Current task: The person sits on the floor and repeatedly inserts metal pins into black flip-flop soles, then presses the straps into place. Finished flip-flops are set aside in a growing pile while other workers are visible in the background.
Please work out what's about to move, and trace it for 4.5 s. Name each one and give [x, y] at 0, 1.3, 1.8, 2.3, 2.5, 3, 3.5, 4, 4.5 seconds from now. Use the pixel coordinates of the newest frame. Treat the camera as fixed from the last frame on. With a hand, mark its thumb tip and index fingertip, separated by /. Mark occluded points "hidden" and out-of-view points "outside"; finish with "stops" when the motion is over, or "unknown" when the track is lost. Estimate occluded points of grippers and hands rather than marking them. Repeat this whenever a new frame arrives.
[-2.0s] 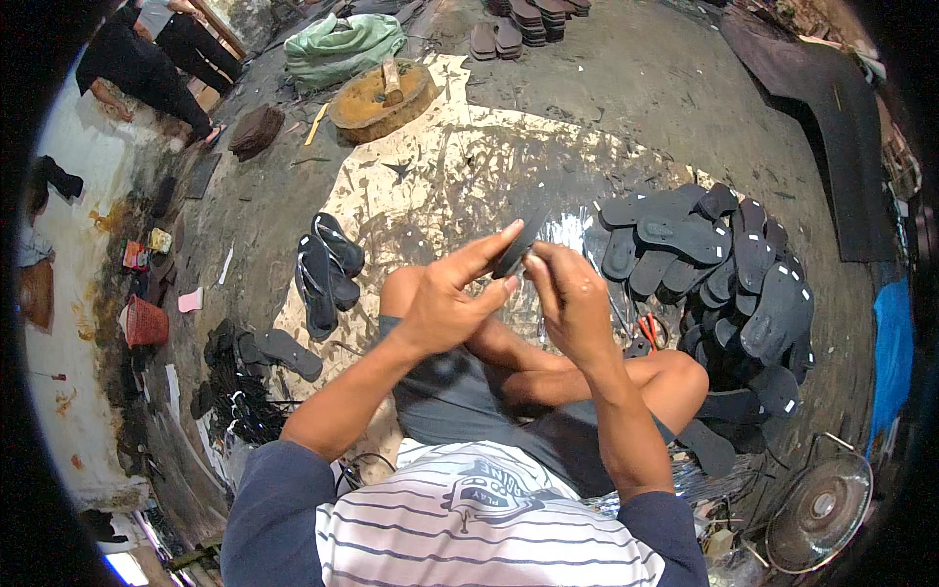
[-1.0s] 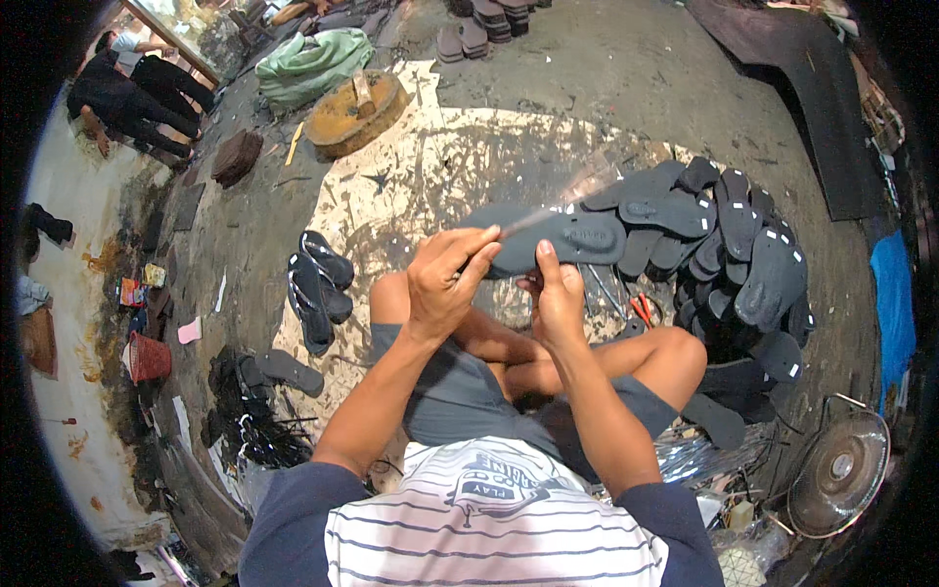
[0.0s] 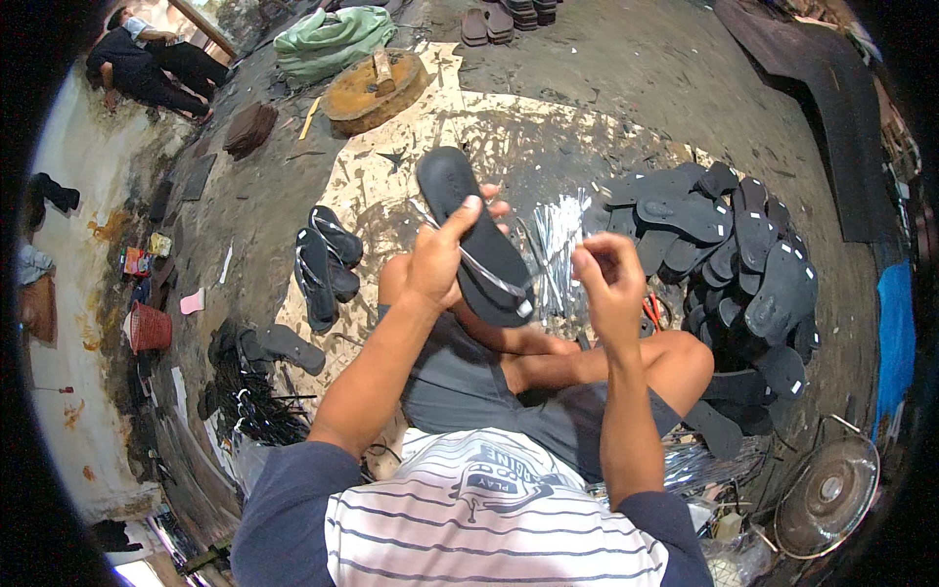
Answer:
black flip-flop sole: [472, 235] [490, 233] [489, 234] [487, 240] [503, 239] [504, 240] [521, 257] [519, 236] [491, 198]
silver flip-flop strap: [484, 267] [481, 280] [463, 267] hidden hidden hidden hidden hidden [518, 211]
left hand: [474, 201]/[491, 193] [504, 253]/[496, 234] [501, 258]/[491, 217] [502, 261]/[492, 231] [514, 257]/[496, 234] [519, 287]/[491, 218] [514, 273]/[510, 239] [510, 271]/[501, 237] [453, 210]/[460, 189]
right hand: [575, 255]/[584, 249] [517, 239]/[529, 231] [511, 237]/[522, 231] [512, 249]/[520, 244] [525, 246]/[533, 243] [504, 274]/[512, 267] [528, 269]/[541, 269] [519, 259]/[529, 253] [540, 245]/[563, 214]

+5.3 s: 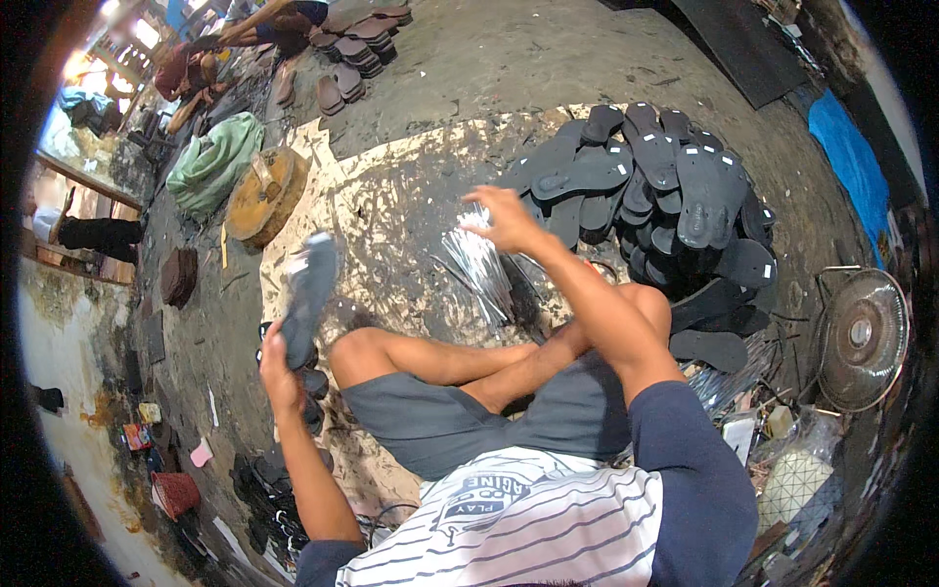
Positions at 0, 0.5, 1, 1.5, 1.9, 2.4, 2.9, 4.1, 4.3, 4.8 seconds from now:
black flip-flop sole: [308, 298] [253, 422] stops
silver flip-flop strap: [305, 264] [254, 424] stops
black flip-flop sole: [581, 175] [521, 177] [375, 382] [355, 419] [355, 419] [355, 419] [355, 419] [407, 398] [377, 350] [369, 344]
silver flip-flop strap: hidden hidden hidden [464, 291] [454, 345] [422, 298] [423, 307] [470, 402] [416, 339] [437, 331]
left hand: [277, 336]/[281, 321] [289, 340]/[279, 327] [356, 377]/[348, 362] [368, 334]/[358, 311] [412, 306]/[415, 286] [403, 308]/[389, 274] [405, 312]/[397, 293] [397, 376]/[390, 358] [391, 332]/[386, 317] [410, 346]/[402, 314]
right hand: [467, 228]/[470, 199] [509, 189]/[494, 173] [479, 264]/[491, 252] [463, 267]/[462, 265] [440, 322]/[431, 311] [455, 304]/[439, 280] [446, 314]/[432, 294] [500, 541]/[486, 524] [437, 347]/[432, 330] [431, 336]/[440, 323]

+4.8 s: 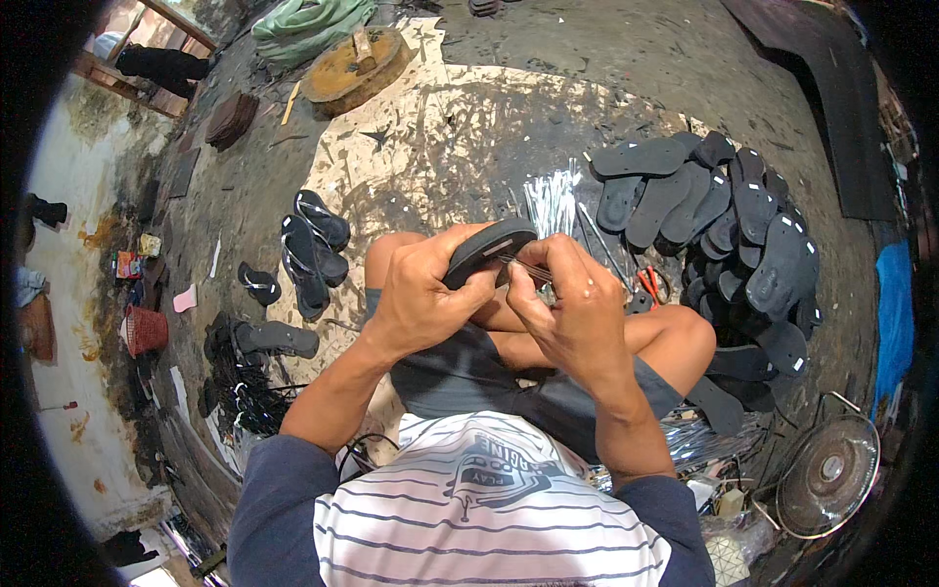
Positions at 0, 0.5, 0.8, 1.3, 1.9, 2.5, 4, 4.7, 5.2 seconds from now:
black flip-flop sole: [489, 252] [505, 236] [510, 231] [523, 236] [510, 216] [514, 203] [493, 245] [514, 262] [513, 241]
silver flip-flop strap: [528, 269] [526, 244] [524, 238] [520, 227] [584, 199] [543, 319] [491, 306] [532, 279] [514, 252]
left hand: [490, 271]/[497, 234] [504, 264]/[504, 201] [507, 255]/[515, 192] [499, 232]/[512, 196] [465, 227]/[451, 192] [518, 288]/[528, 260] [507, 267]/[505, 250] [515, 269]/[514, 218] [502, 258]/[506, 217]
right hand: [519, 270]/[534, 261] [520, 247]/[532, 240] [527, 236]/[536, 230] [545, 239]/[549, 230] [547, 246]/[543, 238] [550, 239]/[545, 231] [530, 256]/[538, 249] [527, 244]/[529, 245] [517, 254]/[528, 251]

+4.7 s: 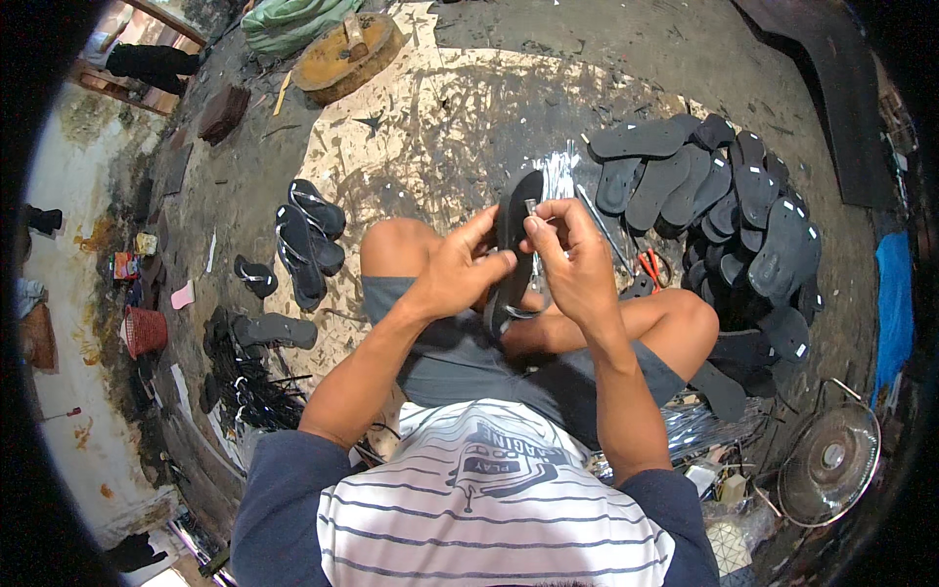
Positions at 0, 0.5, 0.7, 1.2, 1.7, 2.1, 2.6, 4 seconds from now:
black flip-flop sole: [512, 247] [511, 225] [518, 207] [277, 202] [282, 287] stops
silver flip-flop strap: [531, 264] [511, 237] [403, 211] [271, 188] hidden hidden hidden hidden
black flip-flop sole: [656, 191] [656, 191] [656, 191] [663, 179] [508, 173] [419, 298] [445, 334] [445, 334]
silver flip-flop strap: hidden hidden hidden hidden hidden hidden [561, 240] [503, 208]
left hand: [513, 254]/[511, 202] [499, 243]/[503, 201] [503, 244]/[502, 205] [278, 229]/[266, 226] [416, 174]/[392, 147] [377, 265]/[360, 223] [453, 220]/[453, 191] [488, 208]/[493, 174]
right hand: [525, 229]/[527, 229] [515, 239]/[526, 235] [515, 234]/[524, 229] [632, 191]/[654, 182] [527, 221]/[538, 201] [558, 205]/[573, 204] [560, 211]/[562, 213] [521, 222]/[514, 193]

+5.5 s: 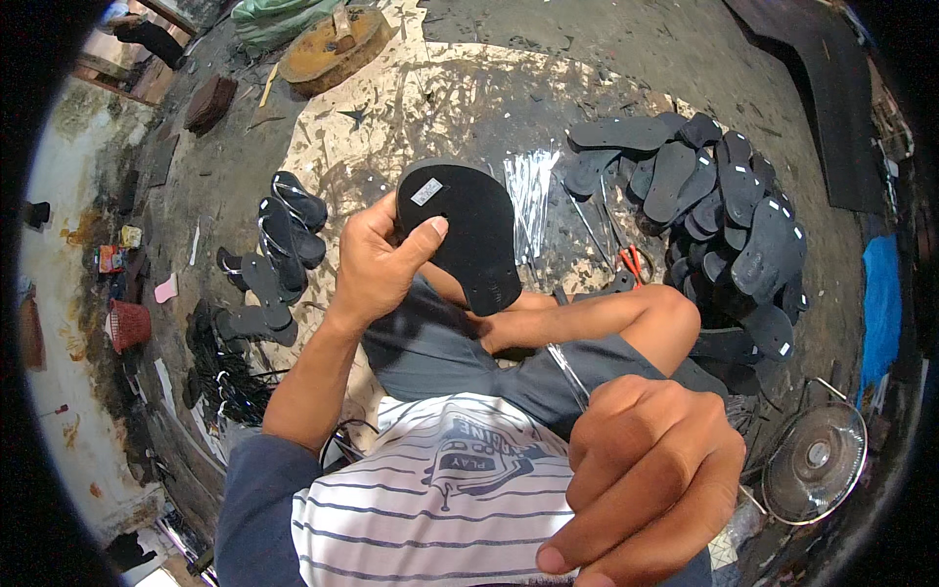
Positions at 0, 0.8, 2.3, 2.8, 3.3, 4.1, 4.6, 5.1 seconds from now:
black flip-flop sole: [462, 235] [489, 203] [496, 179] [553, 196] [426, 190] [454, 200] stops
silver flip-flop strap: [568, 374] [511, 230] [540, 100] [493, 214] [443, 215] [457, 264] stops
left hand: [441, 222]/[446, 198] [475, 238]/[481, 191] [446, 178]/[452, 162] [480, 199]/[483, 177] [429, 157]/[446, 148] [479, 220]/[475, 208] [475, 217]/[473, 206] [471, 218]/[466, 201]
right hand: [558, 512]/[565, 492] [491, 224]/[509, 220] [516, 229]/[482, 234] [551, 199]/[522, 220] [543, 226]/[552, 217] [501, 220]/[513, 214] [494, 217]/[508, 214] [485, 212]/[501, 206]

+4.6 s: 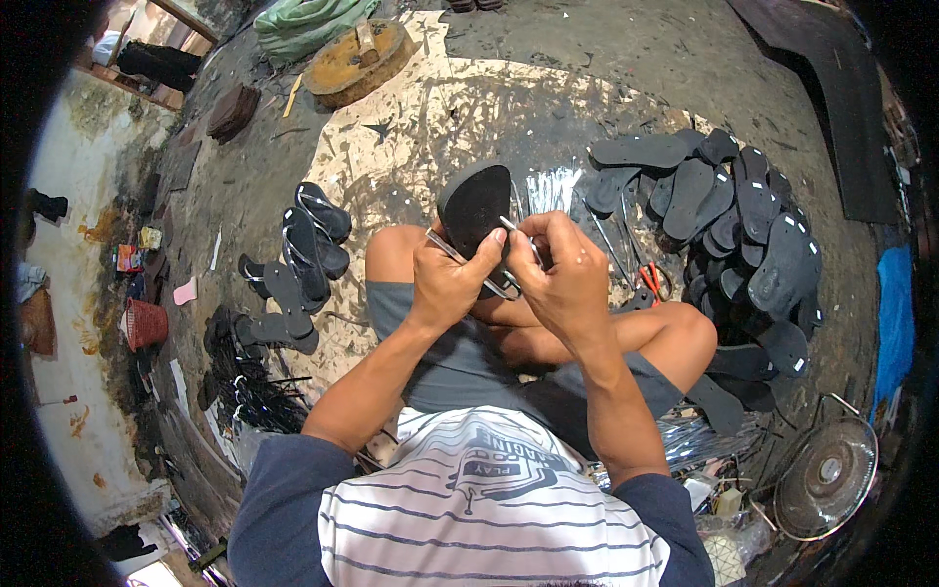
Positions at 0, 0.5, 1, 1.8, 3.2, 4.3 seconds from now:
black flip-flop sole: [477, 217] [476, 220] [481, 226] [516, 238] [478, 236] [285, 278]
silver flip-flop strap: [484, 279] [484, 279] [489, 285] [523, 245] [522, 226] [282, 276]
left hand: [501, 238]/[499, 227] [497, 239]/[491, 222] [495, 247]/[490, 232] [519, 263]/[516, 201] [446, 251]/[445, 223] [384, 209]/[382, 183]
right hand: [519, 239]/[533, 235] [510, 233]/[526, 228] [507, 234]/[516, 228] [530, 242]/[534, 240] [553, 212]/[547, 202] [650, 216]/[682, 224]

